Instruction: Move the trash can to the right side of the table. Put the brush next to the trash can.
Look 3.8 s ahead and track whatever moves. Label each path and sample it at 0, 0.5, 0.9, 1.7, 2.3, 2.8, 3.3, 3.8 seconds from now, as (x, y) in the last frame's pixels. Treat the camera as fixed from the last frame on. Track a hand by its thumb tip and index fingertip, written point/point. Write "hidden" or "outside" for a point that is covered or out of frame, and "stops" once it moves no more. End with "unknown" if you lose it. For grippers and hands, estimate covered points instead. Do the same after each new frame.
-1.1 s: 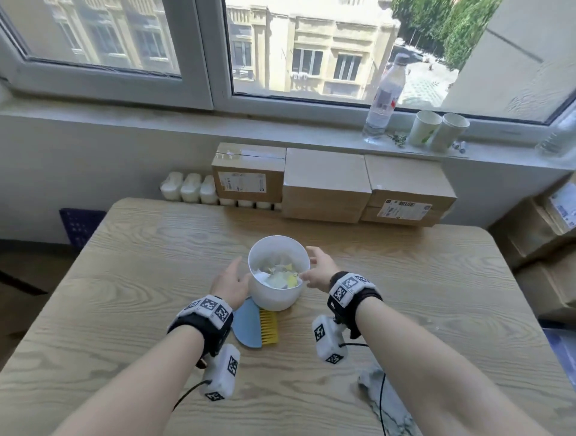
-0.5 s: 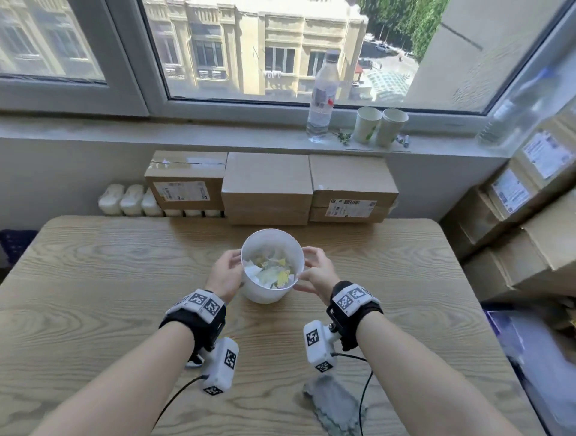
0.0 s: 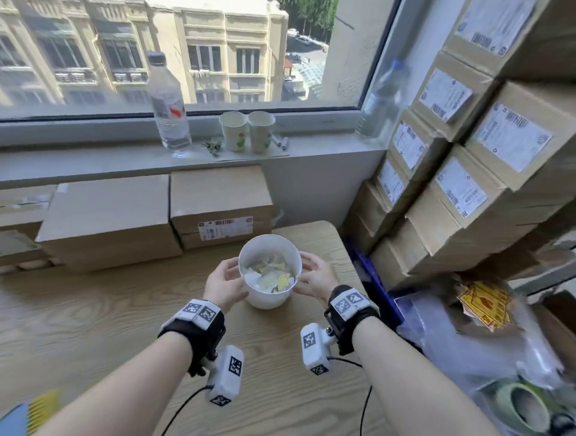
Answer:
small white trash can: (269, 271) (294, 259) stops
blue brush with yellow bristles: (27, 417) (27, 417) (27, 417) (27, 417) (27, 417) outside (143, 373) (287, 324)
left hand: (255, 277)/(246, 260) (273, 272)/(271, 249) (240, 285)/(239, 269) outside outside outside (88, 410)/(103, 390) (253, 342)/(259, 330)
right hand: (296, 283)/(296, 256) (318, 269)/(323, 252) (311, 254)/(312, 243) (35, 427)/(49, 409) outside/(48, 408) outside/(56, 434) (162, 375)/(162, 350) (287, 348)/(282, 323)

